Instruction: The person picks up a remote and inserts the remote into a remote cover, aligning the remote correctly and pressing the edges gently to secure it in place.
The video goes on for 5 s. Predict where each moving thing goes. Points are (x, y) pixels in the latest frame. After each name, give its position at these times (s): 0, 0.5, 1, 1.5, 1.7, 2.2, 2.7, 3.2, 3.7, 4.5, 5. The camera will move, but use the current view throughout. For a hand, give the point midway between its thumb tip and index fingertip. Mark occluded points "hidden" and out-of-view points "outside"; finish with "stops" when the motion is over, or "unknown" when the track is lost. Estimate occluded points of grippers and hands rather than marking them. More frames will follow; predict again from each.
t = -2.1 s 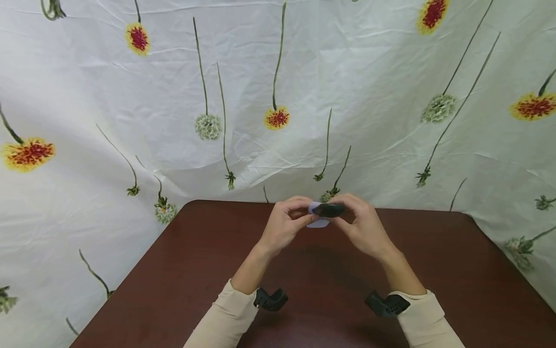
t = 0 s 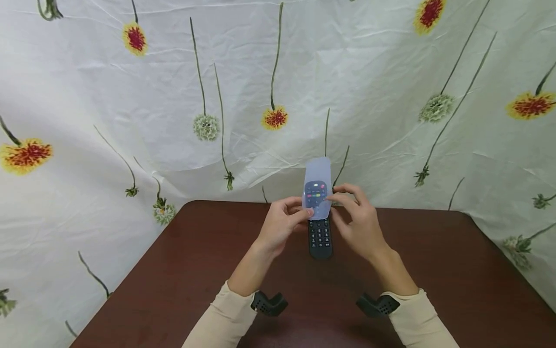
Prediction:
black remote control: (319, 220) (320, 217) (321, 213) (328, 208) (331, 206) (331, 205) (330, 204) (331, 203) (324, 211) (306, 213) (301, 213)
translucent silicone remote cover: (317, 189) (318, 185) (324, 181) (333, 177) (336, 174) (339, 173) (339, 173) (342, 173) (328, 181) (301, 185) (301, 184)
left hand: (303, 207) (303, 204) (306, 204) (315, 211) (317, 217) (318, 223) (317, 223) (315, 221) (297, 198) (286, 191) (283, 188)
right hand: (318, 204) (319, 195) (313, 202) (321, 197) (324, 195) (326, 193) (320, 193) (319, 195) (311, 203) (300, 225) (293, 235)

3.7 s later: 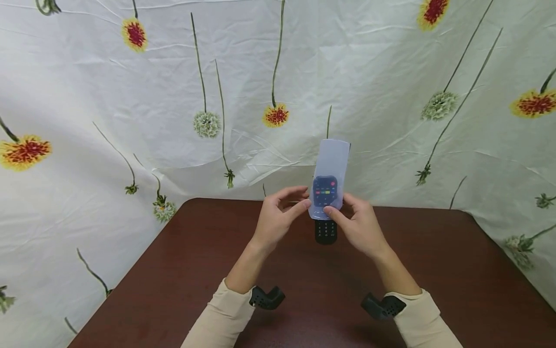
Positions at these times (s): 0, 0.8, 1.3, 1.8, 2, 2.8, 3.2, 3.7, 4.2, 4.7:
black remote control: (326, 210) (307, 211) (302, 212) (301, 209) (302, 209) (305, 208) (307, 207) (315, 196) (325, 189) (323, 189)
translucent silicone remote cover: (329, 180) (303, 183) (302, 183) (301, 179) (304, 180) (308, 181) (309, 182) (317, 172) (328, 164) (325, 165)
left hand: (298, 196) (287, 189) (284, 186) (283, 186) (285, 187) (292, 191) (294, 191) (297, 195) (306, 209) (307, 210)
right hand: (313, 202) (301, 224) (294, 234) (291, 231) (289, 229) (290, 229) (292, 227) (299, 219) (310, 213) (310, 214)

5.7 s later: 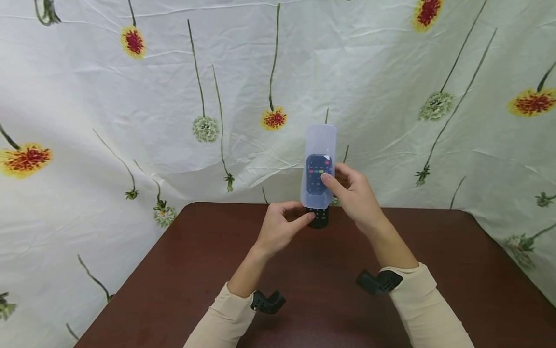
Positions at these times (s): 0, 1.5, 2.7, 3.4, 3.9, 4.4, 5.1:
black remote control: (318, 191) (320, 193) (319, 192) (318, 189) (312, 184) (315, 187) (309, 202)
translucent silicone remote cover: (319, 166) (320, 173) (318, 174) (317, 171) (310, 166) (314, 169) (307, 184)
left hand: (304, 212) (306, 213) (304, 211) (302, 210) (299, 205) (301, 208) (283, 187)
right hand: (309, 171) (308, 181) (306, 183) (302, 192) (301, 206) (302, 208) (299, 222)

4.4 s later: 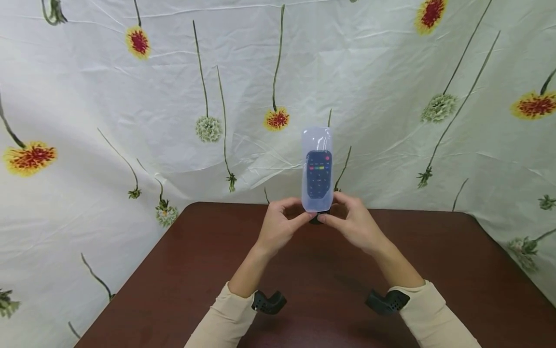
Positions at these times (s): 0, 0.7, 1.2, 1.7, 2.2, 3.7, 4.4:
black remote control: (318, 188) (312, 202) (309, 209) (310, 210) (311, 211) (314, 210) (323, 196)
translucent silicone remote cover: (317, 169) (310, 185) (306, 192) (308, 193) (309, 194) (314, 196) (325, 181)
left hand: (304, 208) (286, 187) (283, 188) (287, 191) (290, 194) (294, 199) (300, 206)
right hand: (305, 208) (302, 222) (299, 227) (298, 227) (299, 227) (300, 226) (308, 216)

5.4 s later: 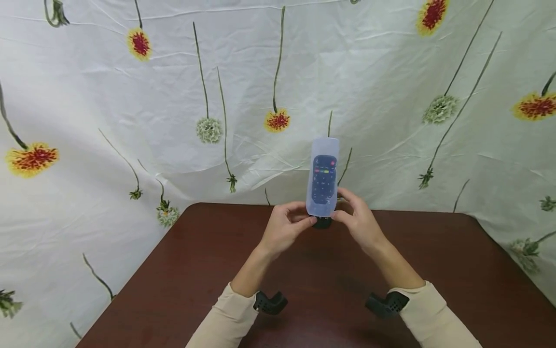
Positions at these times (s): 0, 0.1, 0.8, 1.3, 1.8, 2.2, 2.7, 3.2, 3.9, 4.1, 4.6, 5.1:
black remote control: (323, 191) (326, 192) (322, 188) (324, 188) (324, 188) (324, 188) (325, 189) (324, 189) (319, 200) (317, 203) (313, 208) (304, 202)
translucent silicone remote cover: (323, 177) (327, 178) (320, 174) (322, 173) (323, 174) (323, 176) (324, 179) (324, 180) (317, 191) (315, 196) (311, 200) (303, 194)
left hand: (306, 213) (306, 213) (306, 209) (308, 209) (309, 210) (307, 209) (309, 210) (308, 210) (294, 200) (294, 198) (295, 201) (287, 195)
right hand: (316, 197) (317, 187) (311, 173) (313, 172) (314, 175) (312, 178) (314, 181) (314, 183) (308, 191) (306, 195) (302, 201) (293, 227)

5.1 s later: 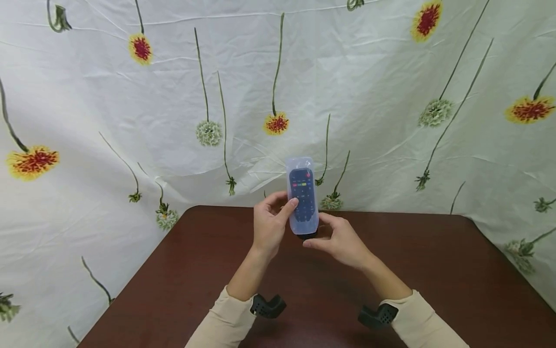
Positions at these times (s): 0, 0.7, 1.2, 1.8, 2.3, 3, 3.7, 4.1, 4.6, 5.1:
black remote control: (303, 203) (312, 202) (311, 201) (317, 205) (329, 190) (326, 190) (322, 197) (308, 214) (304, 211) (309, 210)
translucent silicone remote cover: (302, 195) (312, 197) (310, 196) (316, 199) (327, 184) (325, 185) (322, 194) (308, 211) (303, 207) (309, 208)
left hand: (286, 197) (297, 202) (296, 203) (302, 206) (311, 218) (307, 219) (296, 203) (295, 203) (289, 198) (297, 203)
right hand: (292, 228) (295, 229) (301, 224) (310, 202) (321, 189) (316, 195) (313, 202) (302, 218) (292, 241) (294, 241)

